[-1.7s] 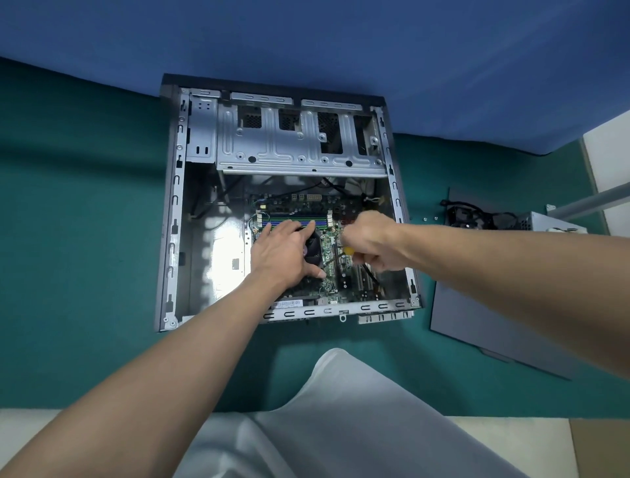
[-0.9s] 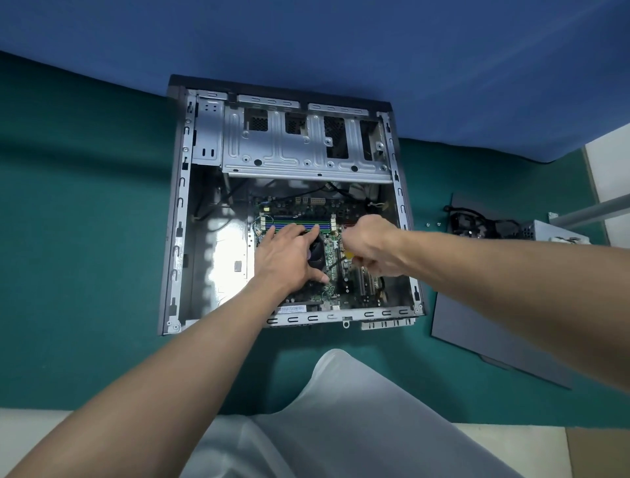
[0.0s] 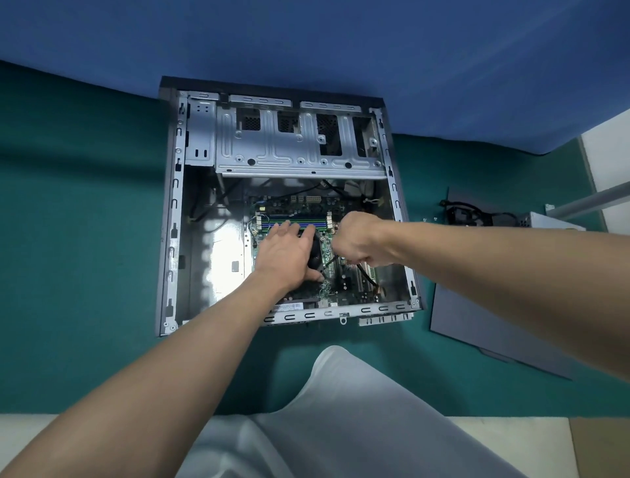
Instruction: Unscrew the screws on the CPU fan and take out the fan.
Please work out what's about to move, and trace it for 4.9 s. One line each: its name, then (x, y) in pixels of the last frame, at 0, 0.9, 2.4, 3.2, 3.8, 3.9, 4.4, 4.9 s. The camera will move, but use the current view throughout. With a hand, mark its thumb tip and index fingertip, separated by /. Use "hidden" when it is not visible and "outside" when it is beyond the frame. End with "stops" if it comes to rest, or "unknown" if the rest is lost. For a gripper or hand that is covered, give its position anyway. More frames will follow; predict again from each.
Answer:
left hand: (326, 277)/(309, 224) (326, 277)/(309, 221) (320, 276)/(307, 235) (319, 274)/(311, 228) (319, 277)/(311, 231) (321, 278)/(315, 225) (320, 278)/(309, 237) (328, 281)/(314, 234)
right hand: (349, 243)/(345, 250) (333, 259)/(338, 260) (340, 247)/(348, 249) (318, 238)/(346, 246) (334, 254)/(351, 254) (330, 237)/(346, 248) (324, 262)/(325, 265) (338, 248)/(343, 254)

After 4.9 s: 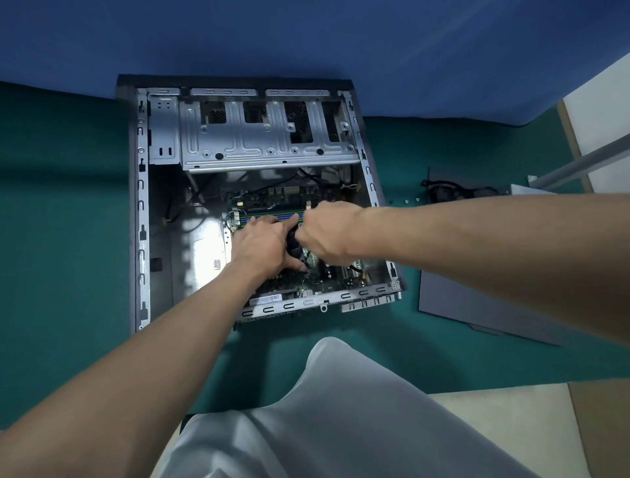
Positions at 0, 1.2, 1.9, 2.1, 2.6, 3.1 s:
yellow-handled screwdriver: hidden hidden hidden hidden (307, 184) (266, 204)
left hand: (309, 271)/(292, 225) (308, 270)/(295, 221) (309, 269)/(296, 213) (309, 267)/(294, 211) (295, 265)/(306, 220) (290, 263)/(316, 245)
right hand: (313, 237)/(318, 242) (319, 236)/(321, 240) (319, 236)/(323, 243) (305, 252)/(317, 262) (298, 186)/(307, 184) (251, 203)/(258, 207)

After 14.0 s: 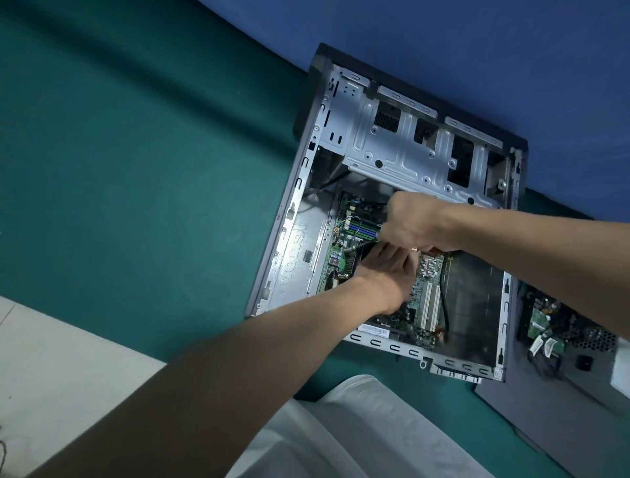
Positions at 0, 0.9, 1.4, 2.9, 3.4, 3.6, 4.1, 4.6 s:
yellow-handled screwdriver: (374, 241) (368, 248) (410, 210) (390, 274) (370, 279) (367, 274) hidden hidden
right hand: (384, 228)/(396, 241) (381, 239)/(393, 249) (406, 209)/(413, 222) (379, 264)/(386, 271) (376, 266)/(383, 269) (365, 264)/(384, 282) (365, 269)/(368, 282) (379, 264)/(386, 273)

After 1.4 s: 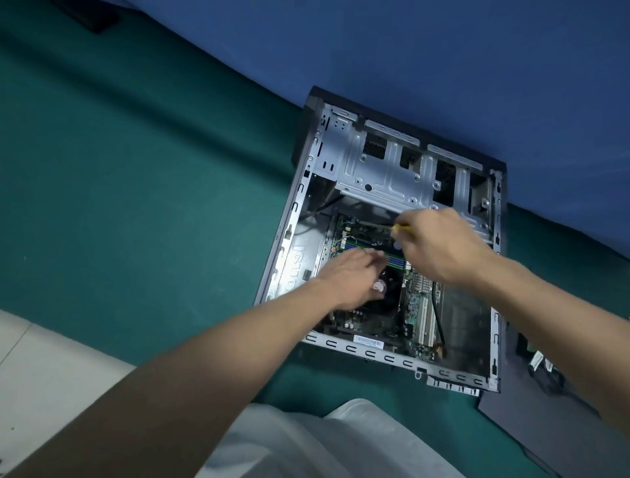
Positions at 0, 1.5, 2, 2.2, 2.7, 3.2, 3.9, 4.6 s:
yellow-handled screwdriver: (397, 228) (382, 288) (364, 293) (360, 288) hidden hidden (366, 285) (362, 283)
left hand: (386, 296)/(381, 259) (329, 301)/(340, 285) (332, 301)/(342, 284) (332, 300)/(339, 288) (327, 287)/(335, 292) (369, 265)/(365, 263) (368, 264)/(365, 257) (369, 266)/(363, 258)
right hand: (392, 228)/(400, 239) (372, 279)/(378, 285) (368, 280)/(375, 284) (358, 279)/(375, 295) (358, 283)/(361, 295) (372, 279)/(378, 286) (365, 271)/(378, 284) (367, 276)/(371, 287)

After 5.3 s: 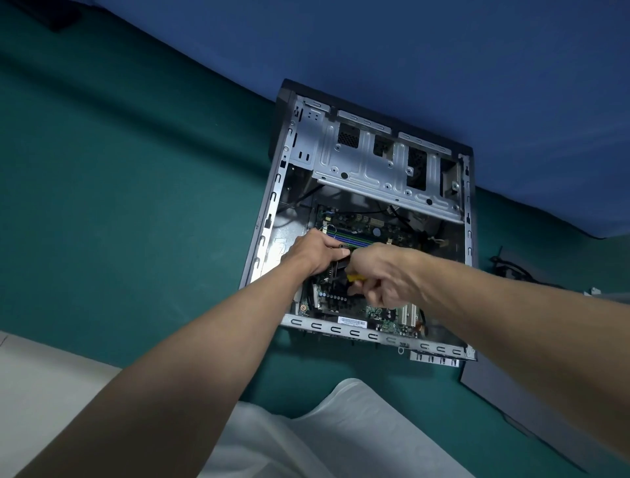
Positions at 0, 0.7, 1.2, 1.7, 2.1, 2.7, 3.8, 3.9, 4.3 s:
yellow-handled screwdriver: (351, 278) hidden hidden (350, 271) hidden hidden (353, 264) (352, 267) (348, 267)
left hand: (349, 253)/(343, 246) (325, 255)/(324, 261) (346, 251)/(343, 246) (346, 252)/(344, 246) unknown
right hand: (346, 270)/(343, 282) (330, 265)/(341, 276) (340, 270)/(353, 278) (347, 257)/(350, 271) (331, 263)/(347, 275) (347, 259)/(357, 262) (348, 250)/(349, 264) (349, 252)/(353, 267) (348, 266)/(353, 267)

